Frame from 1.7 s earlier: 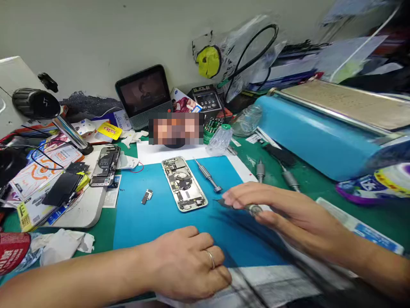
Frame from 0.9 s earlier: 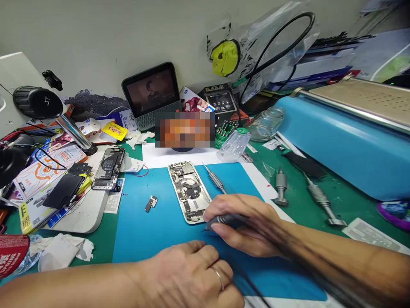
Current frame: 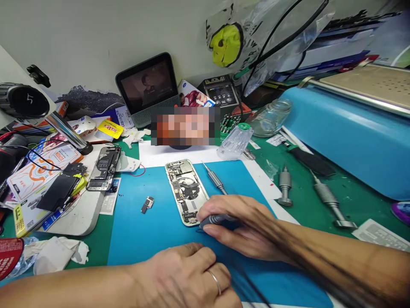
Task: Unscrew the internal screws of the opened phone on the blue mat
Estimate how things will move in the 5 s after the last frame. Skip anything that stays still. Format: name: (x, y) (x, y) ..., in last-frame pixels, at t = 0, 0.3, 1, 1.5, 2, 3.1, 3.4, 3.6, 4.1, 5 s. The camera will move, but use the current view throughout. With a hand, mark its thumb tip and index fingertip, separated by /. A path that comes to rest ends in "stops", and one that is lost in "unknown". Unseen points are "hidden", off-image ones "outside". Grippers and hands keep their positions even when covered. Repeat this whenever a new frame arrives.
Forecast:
light grey precision screwdriver: (217, 222) (218, 217) (225, 219) (213, 186) (227, 192) (222, 192) stops
left hand: (229, 297)/(216, 296) (228, 298)/(216, 298) (231, 290)/(213, 290) (200, 221)/(189, 205) (197, 216)/(197, 213) (198, 215)/(194, 212) (195, 214)/(194, 212) (195, 213)/(194, 211) (196, 213)/(194, 213) (196, 212)/(193, 215)
right hand: (208, 223)/(201, 221) (207, 219)/(202, 219) (213, 221)/(206, 208) (205, 186)/(207, 162) (214, 199)/(215, 182) (212, 198)/(229, 169) (214, 198)/(230, 169) (214, 197)/(231, 167) (213, 199)/(232, 169) (211, 201)/(229, 170)

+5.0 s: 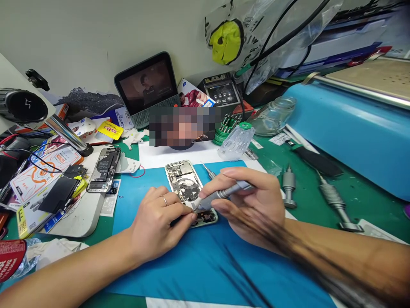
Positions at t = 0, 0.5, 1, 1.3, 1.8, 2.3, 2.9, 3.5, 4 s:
light grey precision screwdriver: (222, 195) (221, 194) (221, 194) (222, 193) (222, 194) (221, 193) (220, 192) (216, 194) (213, 200)
right hand: (210, 204)/(227, 174) (213, 203)/(225, 172) (212, 203)/(226, 172) (212, 202)/(226, 170) (212, 204)/(227, 171) (213, 205)/(228, 172) (215, 205)/(226, 170) (211, 205)/(225, 166) (207, 214)/(227, 175)

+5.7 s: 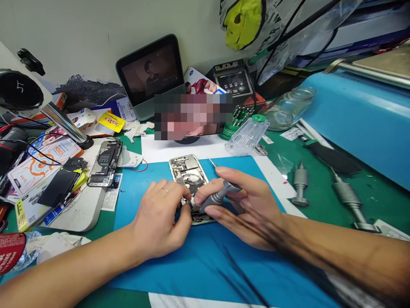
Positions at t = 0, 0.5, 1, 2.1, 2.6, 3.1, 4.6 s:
light grey precision screwdriver: (216, 198) (211, 205) (210, 205) (211, 205) (226, 189) (226, 189) (220, 188)
left hand: (187, 205)/(191, 205) (189, 208)/(187, 210) (189, 207)/(186, 212) (188, 207)/(186, 212) (197, 213)/(197, 210) (198, 209)/(198, 211) (187, 208)/(190, 207)
right hand: (209, 210)/(218, 171) (209, 217)/(214, 185) (207, 216)/(210, 183) (208, 216)/(213, 184) (216, 201)/(236, 163) (216, 201)/(236, 164) (213, 199)/(233, 156)

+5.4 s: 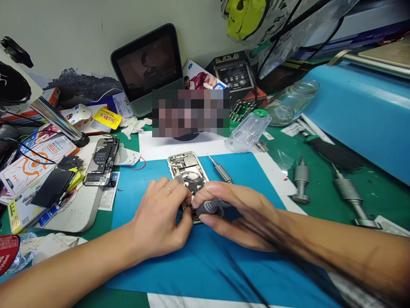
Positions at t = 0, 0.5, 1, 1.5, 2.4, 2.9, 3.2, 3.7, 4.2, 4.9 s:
light grey precision screwdriver: (209, 207) (205, 213) (205, 216) (204, 218) (204, 216) (204, 215) (202, 215) hidden hidden (198, 215)
left hand: (189, 210)/(189, 211) (187, 208)/(186, 211) (186, 207)/(185, 211) (186, 207)/(188, 211) (186, 204)/(189, 207) (186, 204)/(188, 209) (185, 205)/(186, 210) (187, 205)/(187, 209) (186, 205)/(188, 210) (185, 199)/(195, 194)
right hand: (207, 218)/(208, 187) (213, 223)/(201, 198) (219, 242)/(200, 212) (219, 227)/(192, 222) (214, 231)/(190, 218) (215, 223)/(193, 211) (213, 221)/(191, 211) (211, 227)/(191, 225) (216, 223)/(190, 214) (206, 225)/(188, 218)

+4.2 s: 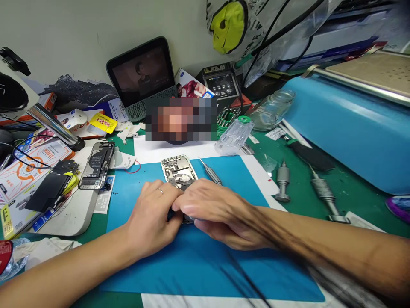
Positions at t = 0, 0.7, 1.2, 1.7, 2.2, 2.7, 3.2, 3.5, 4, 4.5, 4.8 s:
light grey precision screwdriver: hidden (187, 215) (190, 214) (190, 216) (190, 217) (247, 185) (211, 176) (202, 182) (206, 172) (210, 172) (213, 174)
dark grey precision screwdriver: (211, 175) (211, 175) (211, 175) (211, 175) (211, 175) (211, 175) (211, 175) (224, 194) (220, 186) (222, 177) (220, 177)
left hand: (178, 206)/(179, 211) (177, 200)/(186, 195) (181, 203)/(188, 201) (179, 204)/(188, 204) (180, 206)/(189, 206) (188, 214)/(191, 209) (203, 241)/(201, 225) (204, 242)/(202, 227) stops
right hand: (202, 221)/(177, 214) (194, 224)/(177, 217) (198, 219)/(181, 214) (201, 222)/(182, 224) (196, 224)/(181, 214) (217, 191)/(210, 178) (231, 173)/(213, 178) (218, 180)/(210, 181) (207, 181)/(208, 181) (210, 177)/(220, 175) (214, 174)/(221, 176)

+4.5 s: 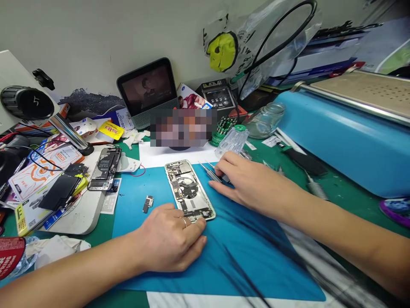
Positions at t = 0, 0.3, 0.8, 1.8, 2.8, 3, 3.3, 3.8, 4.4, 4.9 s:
light grey precision screwdriver: (212, 175) (215, 177) (213, 186) (201, 178) stops
dark grey precision screwdriver: (222, 176) (220, 175) (215, 173) (238, 161) (221, 171) hidden (182, 191) (200, 175) (203, 186) (204, 192)
left hand: (207, 239)/(206, 229) (206, 240)/(206, 228) (205, 240)/(206, 230) (203, 239)/(201, 231) (211, 251)/(204, 222) (224, 277)/(201, 221) (239, 302)/(199, 219) (231, 283)/(191, 222) (229, 285)/(191, 222) (227, 286)/(190, 224)
right hand: (212, 180)/(222, 179) (216, 177)/(223, 180) (213, 175)/(220, 180) (226, 158)/(226, 155) (214, 171)/(209, 148) (222, 165)/(257, 126) (199, 198)/(206, 180) (198, 195)/(205, 173) (197, 201)/(195, 186) (199, 209)/(192, 196)

